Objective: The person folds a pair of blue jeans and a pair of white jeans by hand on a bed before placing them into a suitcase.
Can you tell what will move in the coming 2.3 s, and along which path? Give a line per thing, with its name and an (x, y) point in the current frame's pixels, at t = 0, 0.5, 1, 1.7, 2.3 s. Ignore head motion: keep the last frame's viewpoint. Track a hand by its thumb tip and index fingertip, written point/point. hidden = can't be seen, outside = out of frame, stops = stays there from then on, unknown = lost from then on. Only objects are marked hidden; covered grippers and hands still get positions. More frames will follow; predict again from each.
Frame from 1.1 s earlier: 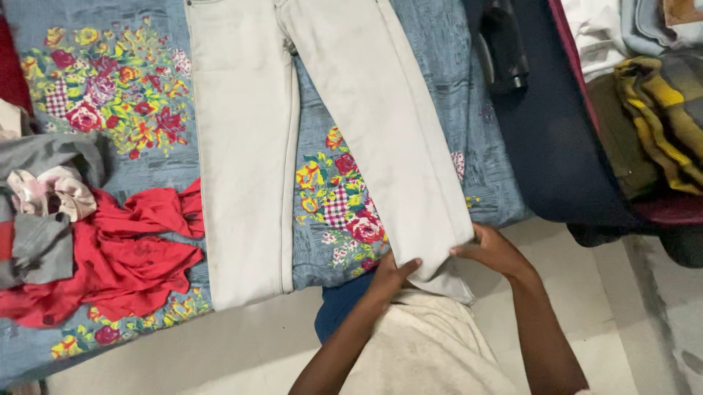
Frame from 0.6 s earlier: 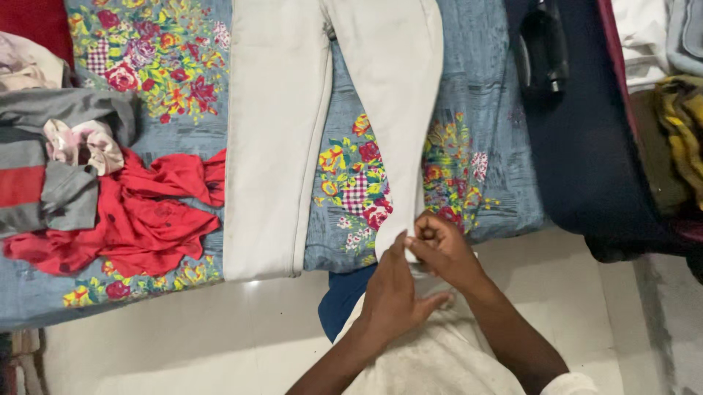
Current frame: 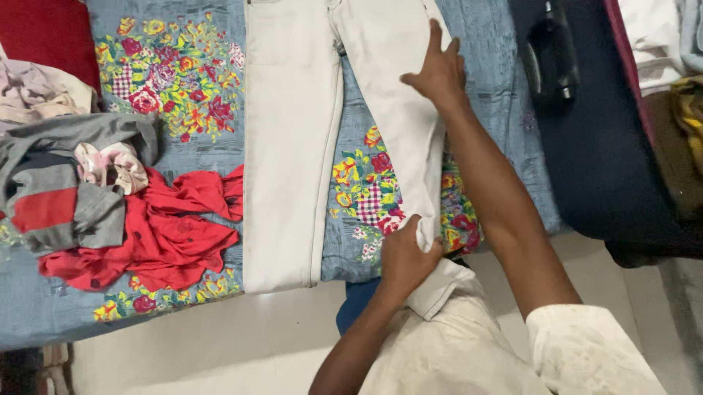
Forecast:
white jeans: (346, 110) (326, 122) (267, 143) (279, 137) (350, 151)
left hand: (441, 241)/(421, 219) (332, 281)/(330, 239) (232, 304)/(236, 296) (245, 314)/(237, 306) (213, 309)/(211, 316)
right hand: (406, 80)/(441, 23) outside (267, 18)/(274, 4) outside (442, 45)/(472, 17)

